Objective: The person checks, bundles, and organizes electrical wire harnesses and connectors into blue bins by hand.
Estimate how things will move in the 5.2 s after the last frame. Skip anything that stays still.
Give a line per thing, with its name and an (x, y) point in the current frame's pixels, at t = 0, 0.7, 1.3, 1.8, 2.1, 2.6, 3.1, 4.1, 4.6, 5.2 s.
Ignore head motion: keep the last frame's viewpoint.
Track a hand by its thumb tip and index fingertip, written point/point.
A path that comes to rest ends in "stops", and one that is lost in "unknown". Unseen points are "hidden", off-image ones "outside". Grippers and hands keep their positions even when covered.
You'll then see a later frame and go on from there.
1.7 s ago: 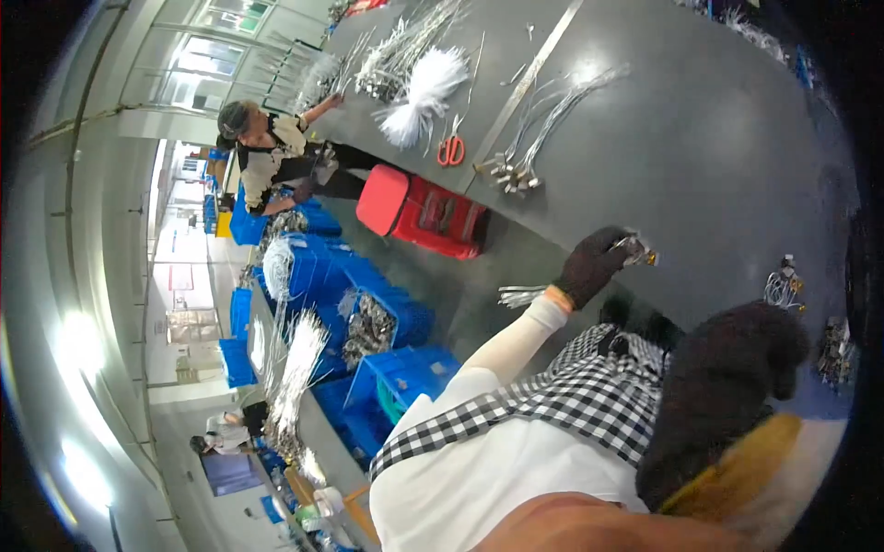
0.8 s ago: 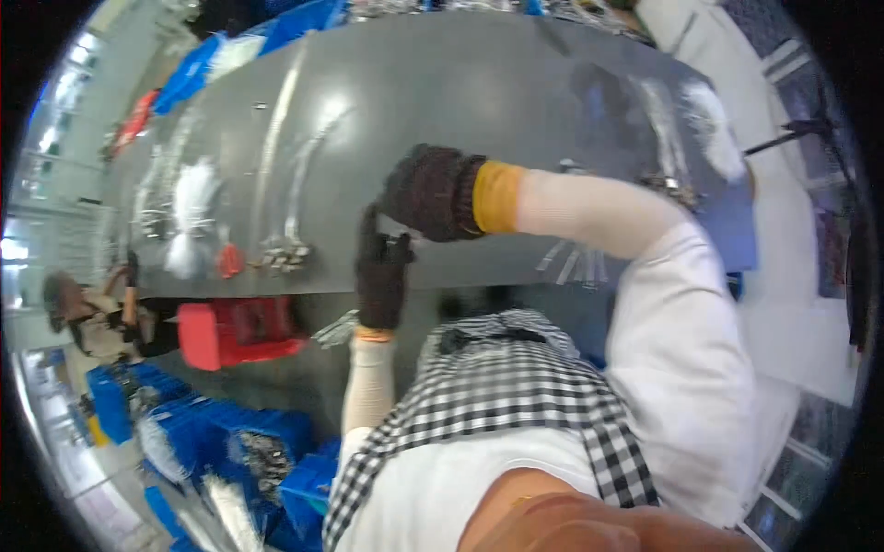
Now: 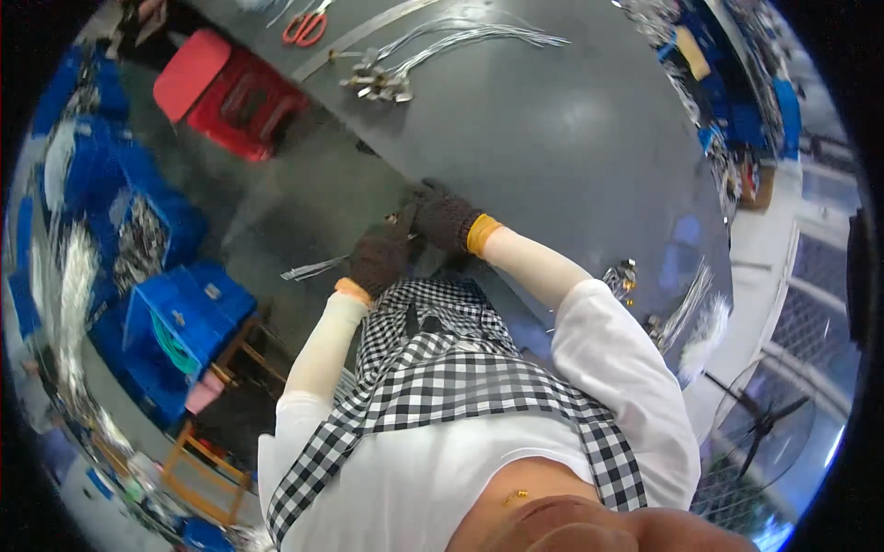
small silver wire bundle with connectors: (380, 248) (427, 198) (503, 151) (586, 112) (525, 110) (416, 24) hidden hidden hidden hidden
small silver wire bundle with connectors: (619, 283) (619, 283) (619, 283) (619, 283) (619, 283) (619, 283) (619, 283) (625, 221) (488, 164) (412, 217)
left hand: (414, 243)/(416, 209) (436, 212)/(436, 190) (500, 187)/(513, 184) (562, 155)/(566, 161) (494, 137)/(512, 124) (400, 47)/(407, 55) (368, 48)/(372, 42) (614, 222)/(613, 217) (482, 164)/(490, 136) (425, 225)/(413, 178)
right hand: (420, 241)/(405, 226) (446, 219)/(436, 207) (529, 142)/(522, 137) (602, 151)/(589, 141) (617, 119)/(607, 96) (656, 149)/(651, 127) (602, 331)/(604, 334) (602, 240)/(595, 240) (481, 188)/(496, 142) (422, 215)/(409, 206)

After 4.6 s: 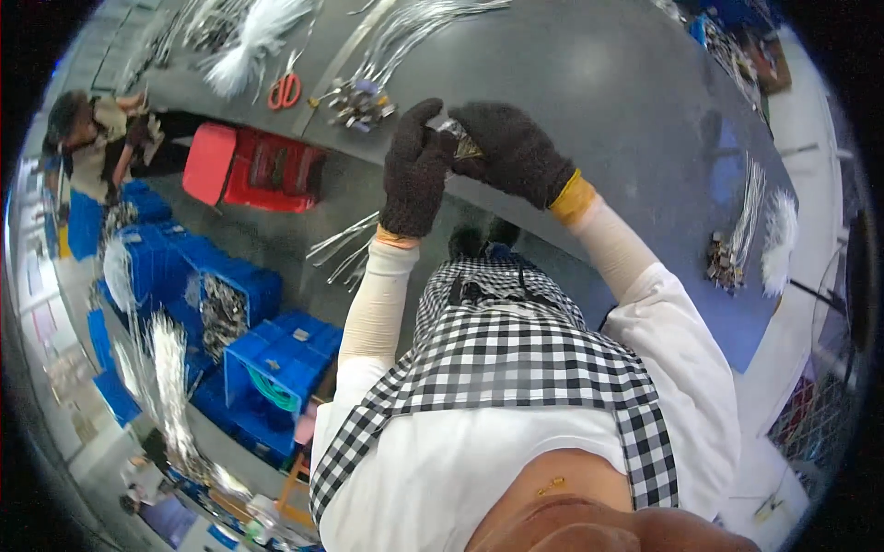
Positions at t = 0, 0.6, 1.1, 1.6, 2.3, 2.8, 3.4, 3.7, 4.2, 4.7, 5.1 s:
small silver wire bundle with connectors: (445, 141) (434, 209) (464, 209) (455, 215) (426, 154) (376, 141) (531, 57) (510, 13) (370, 29) (393, 44) hidden
left hand: (451, 142)/(447, 116) (443, 213)/(419, 177) (476, 180)/(465, 158) (475, 193)/(460, 183) (429, 184)/(432, 176) (398, 215)/(398, 195) (521, 125)/(522, 97) (482, 74)/(488, 64) (308, 99)/(316, 81) (373, 88)/(389, 82) (362, 74)/(368, 68)
right hand: (463, 163)/(455, 119) (440, 206)/(427, 202) (493, 168)/(477, 166) (480, 181)/(472, 177) (417, 161)/(416, 164) (399, 155)/(384, 149) (575, 65)/(566, 59) (571, 25)/(550, 17) (689, 7)/outside (426, 88)/(428, 77) (383, 61)/(412, 72)

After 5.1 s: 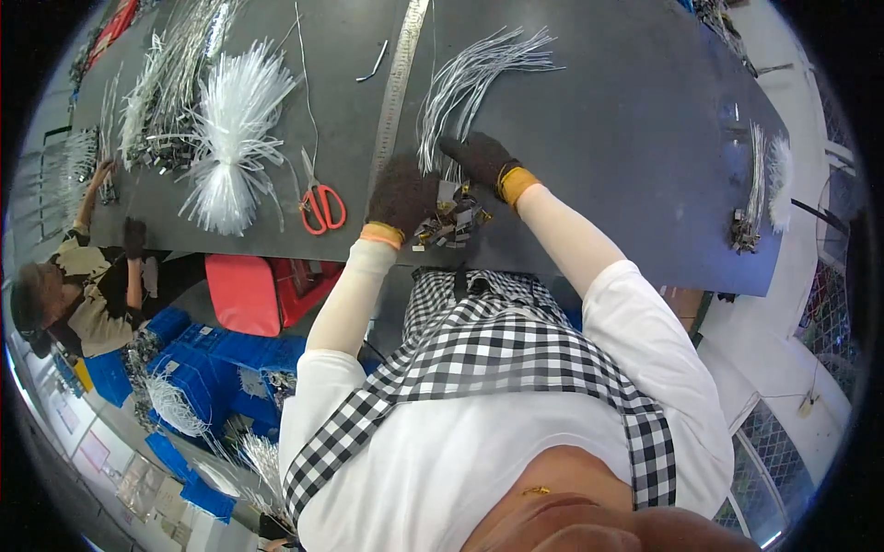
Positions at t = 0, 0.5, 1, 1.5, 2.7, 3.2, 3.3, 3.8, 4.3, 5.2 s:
large silver wire bundle with connectors: (447, 131) (469, 144) (516, 147) (548, 149) (553, 130) (508, 143) (516, 129) (558, 204) (648, 289) (472, 241)
left hand: (431, 182)/(430, 168) (463, 209)/(467, 185) (448, 200)/(441, 179) (477, 192)/(479, 175) (526, 206)/(521, 164) (538, 136)/(539, 134) (546, 130)/(552, 133) (589, 240)/(588, 228) (639, 367)/(629, 333) (502, 275)/(505, 271)
right hand: (439, 150)/(460, 142) (456, 173)/(452, 168) (504, 129)/(491, 128) (545, 124)/(521, 113) (527, 144)/(513, 133) (493, 214)/(482, 194) (502, 232)/(492, 202) (513, 292)/(514, 263) (579, 297)/(583, 275) (519, 272)/(515, 258)

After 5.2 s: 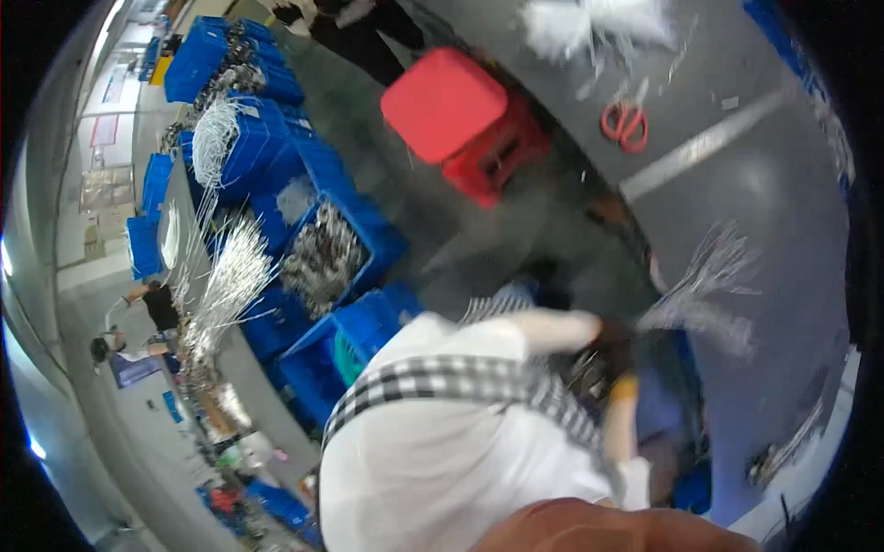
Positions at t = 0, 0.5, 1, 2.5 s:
large silver wire bundle with connectors: (656, 317) (679, 355) (680, 345) (705, 331)
left hand: (646, 359)/(642, 361) (662, 394)/(660, 390) (656, 366)/(656, 357) (701, 366)/(704, 364)
right hand: (649, 372)/(658, 362) (633, 380)/(650, 372) (625, 357)/(632, 340) (637, 373)/(650, 359)

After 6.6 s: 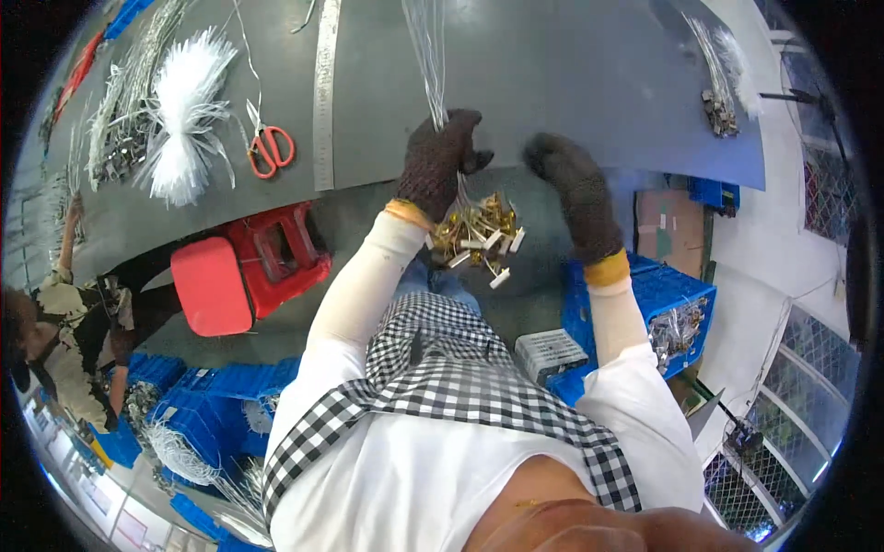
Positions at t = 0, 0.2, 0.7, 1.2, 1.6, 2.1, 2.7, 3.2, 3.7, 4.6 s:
large silver wire bundle with connectors: (442, 127) (460, 120) (505, 97) (449, 179) (449, 198) (450, 183) (476, 200) (462, 229) (451, 202) (490, 150)
left hand: (472, 122)/(481, 119) (497, 137)/(491, 122) (526, 127)/(518, 119) (474, 211)/(473, 201) (469, 193)/(470, 174) (464, 197)/(463, 186) (477, 245)/(477, 234) (473, 243)/(469, 216) (463, 235)/(468, 228) (496, 169)/(483, 149)
right hand: (529, 177)/(525, 156) (470, 210)/(486, 178) (478, 187)/(481, 160) (460, 250)/(456, 227) (465, 178)/(464, 160) (458, 209)/(457, 187) (462, 268)/(453, 247) (469, 240)/(469, 228) (471, 253)/(463, 232) (481, 240)/(485, 222)

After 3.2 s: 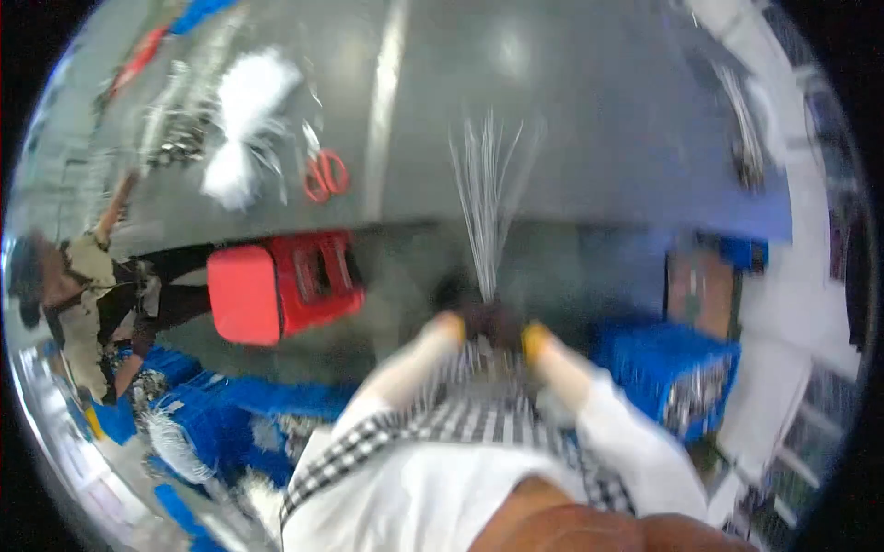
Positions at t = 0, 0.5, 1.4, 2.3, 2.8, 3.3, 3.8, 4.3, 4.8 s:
large silver wire bundle with connectors: (486, 269) (477, 242) (519, 194) (462, 187) (477, 225) (470, 238) (477, 223) (504, 180) (499, 183)
left hand: (497, 282)/(494, 256) (488, 273)/(492, 267) (523, 211)/(513, 192) (500, 229)/(500, 207) (479, 264)/(484, 252) (473, 258)/(474, 244) (489, 256)/(492, 236) (527, 187)/(532, 192) (526, 208)/(526, 203)
right hand: (492, 280)/(492, 269) (493, 293)/(486, 272) (505, 277)/(510, 261) (481, 239)/(484, 215) (482, 266)/(474, 250) (476, 269)/(474, 259) (485, 255)/(485, 241) (538, 245)/(535, 230) (494, 276)/(497, 260)

